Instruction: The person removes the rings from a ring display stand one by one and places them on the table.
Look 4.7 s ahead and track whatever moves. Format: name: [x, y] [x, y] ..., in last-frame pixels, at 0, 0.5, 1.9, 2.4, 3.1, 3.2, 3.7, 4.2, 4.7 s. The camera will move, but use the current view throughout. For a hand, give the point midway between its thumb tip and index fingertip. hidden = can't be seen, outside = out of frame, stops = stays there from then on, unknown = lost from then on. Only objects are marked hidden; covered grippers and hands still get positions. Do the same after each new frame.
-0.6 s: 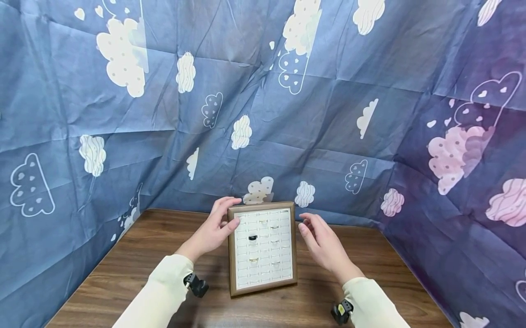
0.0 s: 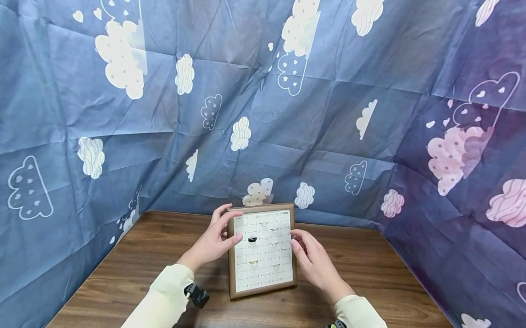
thin silver ring: [275, 266] [275, 266] [275, 266] [275, 266] [276, 268] [276, 268] [279, 264] [287, 260] [301, 262]
right hand: [300, 237] [295, 243] [283, 269] [283, 266] [287, 270] [287, 270] [288, 264] [296, 262] [312, 264]

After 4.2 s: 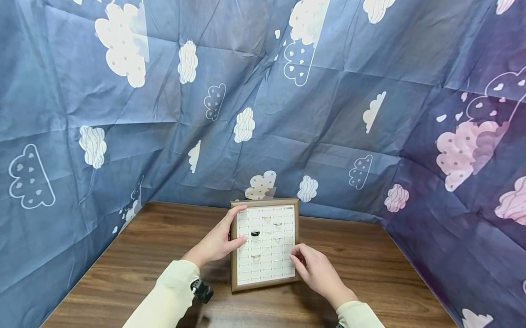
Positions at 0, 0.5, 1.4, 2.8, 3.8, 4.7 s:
thin silver ring: [290, 254] [304, 257] [318, 259] hidden hidden [318, 264]
right hand: [299, 256] [315, 259] [329, 262] [323, 258] [300, 251] [278, 256]

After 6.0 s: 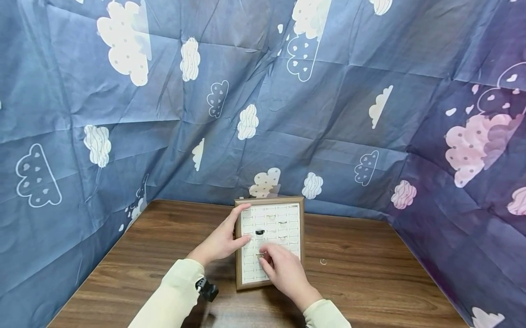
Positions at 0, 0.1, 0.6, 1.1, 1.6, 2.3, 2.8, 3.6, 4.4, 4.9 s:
gold ring: [260, 255] [259, 255] [259, 256] [260, 256] [261, 260] [275, 258] [294, 257] [315, 252] [332, 253] [334, 259]
right hand: [269, 257] [269, 258] [269, 258] [270, 258] [271, 261] [285, 261] [304, 259] [325, 254] [342, 256] [344, 262]

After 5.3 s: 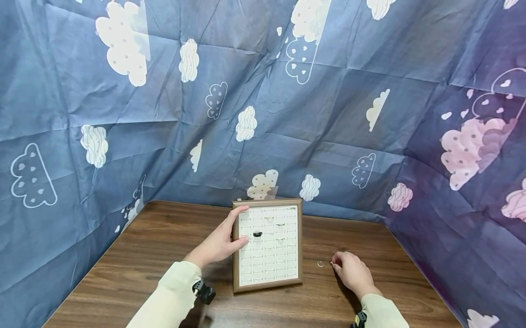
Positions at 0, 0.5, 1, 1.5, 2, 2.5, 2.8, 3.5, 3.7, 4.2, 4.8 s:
right hand: [342, 266] [341, 266] [336, 264] [330, 259] [322, 254] [315, 250] [311, 249] [295, 246] [292, 245] stops

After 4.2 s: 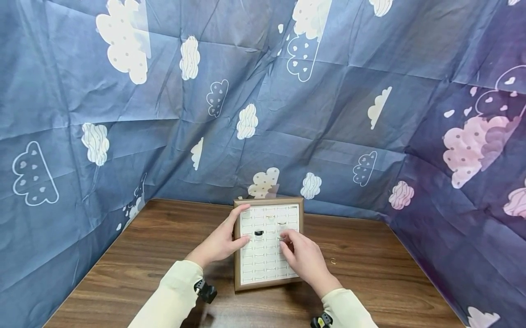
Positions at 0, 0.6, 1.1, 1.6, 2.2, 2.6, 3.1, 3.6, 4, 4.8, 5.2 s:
thin gold ring: [280, 238] [281, 239] [281, 238] [284, 240] [295, 245] [304, 245] [316, 251] [321, 257] [322, 265] [323, 272] [323, 273]
right hand: [289, 241] [290, 241] [291, 241] [294, 242] [305, 247] [315, 249] [326, 254] [331, 259] [333, 266] [333, 277] [334, 278]

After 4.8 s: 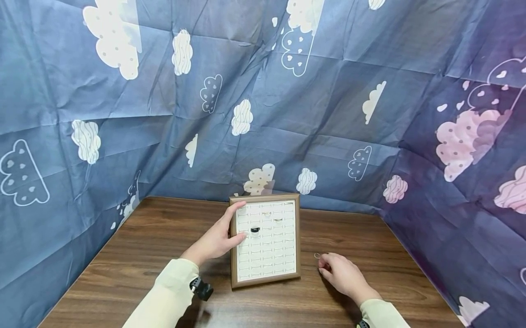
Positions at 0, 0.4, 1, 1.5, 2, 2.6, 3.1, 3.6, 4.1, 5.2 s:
right hand: [329, 271] [329, 272] [326, 265] [319, 252] [310, 244] [297, 236] [290, 227] [288, 223] [287, 222] [290, 226]

